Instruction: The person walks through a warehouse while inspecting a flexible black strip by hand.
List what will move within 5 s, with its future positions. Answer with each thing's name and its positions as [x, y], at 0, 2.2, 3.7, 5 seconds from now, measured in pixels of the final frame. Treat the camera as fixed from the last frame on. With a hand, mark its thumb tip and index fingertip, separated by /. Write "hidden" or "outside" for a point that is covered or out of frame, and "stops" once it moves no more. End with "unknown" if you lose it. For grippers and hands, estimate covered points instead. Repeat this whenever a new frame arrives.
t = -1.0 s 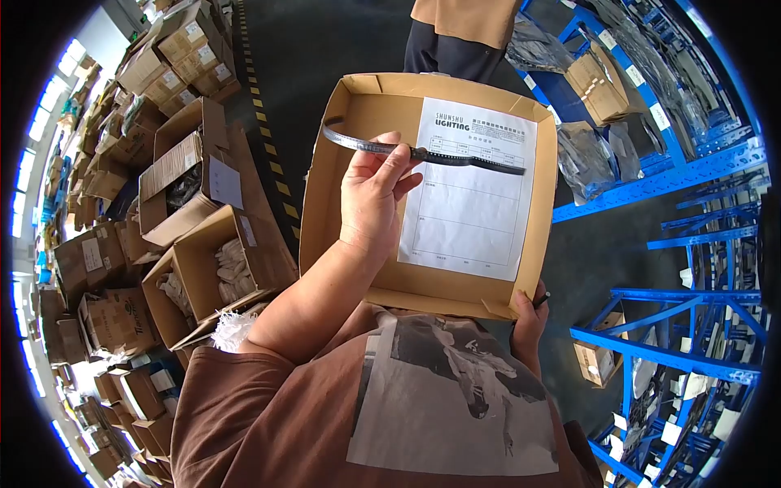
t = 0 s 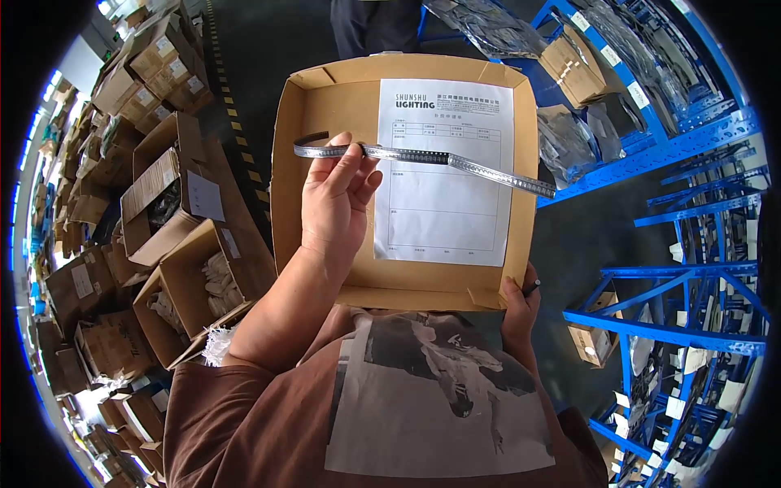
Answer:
flexible black strip: [412, 155] [407, 150] [396, 127] outside
cardboard tray with printed form: [405, 183] hidden [397, 160] outside
black pen: [532, 288] hidden [526, 229] [425, 0]
left hand: [351, 149]/[348, 138] [352, 144]/[350, 132] [354, 125]/[348, 117] outside

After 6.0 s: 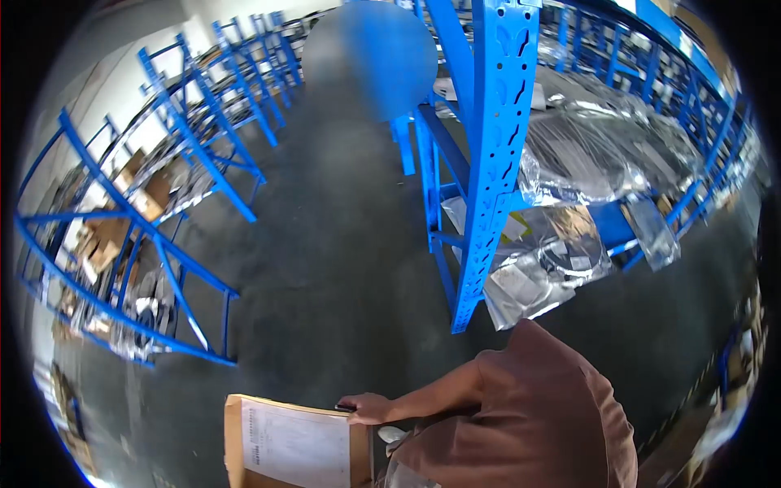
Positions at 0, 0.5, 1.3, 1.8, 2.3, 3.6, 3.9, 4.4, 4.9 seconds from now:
flexible black strip: hidden hidden [190, 213] [179, 188] [157, 190] [112, 230] [106, 239] [99, 261] [90, 278]
cardboard tray with printed form: [334, 401] [246, 311] [206, 213] [190, 196] [156, 212] [129, 255] [118, 248] [108, 262] [96, 278]
black pen: [406, 361] [298, 314] [240, 187] [215, 167] hidden hidden [128, 224] [117, 242] [103, 261]

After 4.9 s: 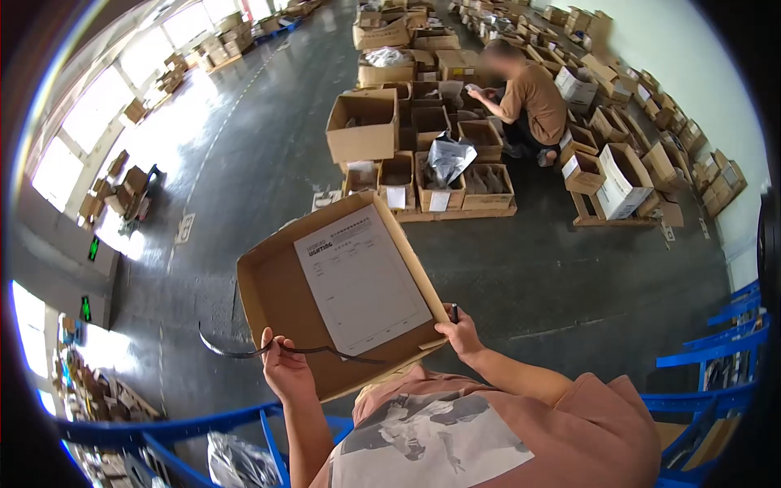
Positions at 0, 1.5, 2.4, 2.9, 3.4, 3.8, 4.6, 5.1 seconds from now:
flexible black strip: [281, 349] [369, 90] [367, 86] [371, 87] [376, 88] [376, 88] [374, 82] [376, 75]
cardboard tray with printed form: [342, 293] [378, 108] [378, 100] stops
black pen: [454, 314] [446, 118] [436, 114] [439, 111] [440, 111] [438, 112] [441, 115] [443, 117]
left hand: [271, 342]/[265, 329] [363, 89]/[365, 88] [364, 85]/[365, 81] [367, 85]/[369, 81] [371, 85]/[373, 85] [374, 87]/[372, 88] [372, 81]/[368, 81] [377, 76]/[376, 72]
right hand: [440, 323]/[436, 310] [430, 123]/[433, 120] [422, 119]/[424, 116] [424, 116]/[427, 115] [425, 116]/[428, 116] [424, 116]/[428, 115] [426, 119]/[429, 117] [427, 121]/[432, 119]

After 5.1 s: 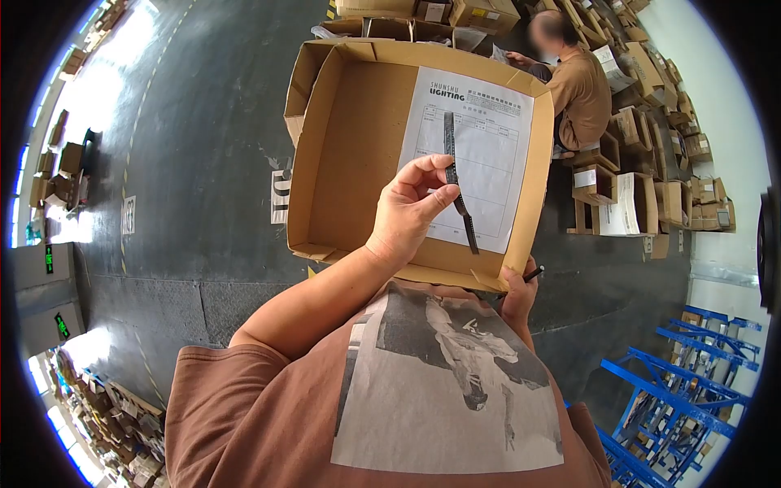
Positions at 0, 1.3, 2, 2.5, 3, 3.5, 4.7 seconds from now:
left hand: [457, 190]/[451, 162] [457, 186]/[451, 161] [456, 188]/[450, 151] [451, 186]/[449, 157] [456, 189]/[442, 141] [455, 189]/[442, 139] [454, 187]/[450, 149]

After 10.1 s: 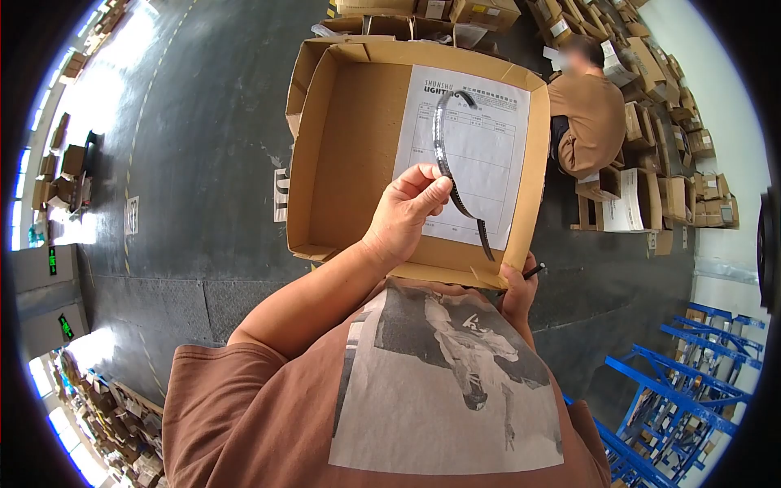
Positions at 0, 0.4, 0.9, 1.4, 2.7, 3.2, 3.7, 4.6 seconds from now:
flexible black strip: [444, 171] [444, 172] [439, 177] [359, 142] [350, 131] [347, 118] [349, 120] [343, 133]
left hand: [447, 181]/[443, 184] [446, 180]/[447, 188] [443, 183]/[442, 190] [362, 138]/[360, 125] [353, 178]/[353, 171] [348, 176]/[346, 164] [348, 184]/[344, 170] [347, 187]/[354, 182]

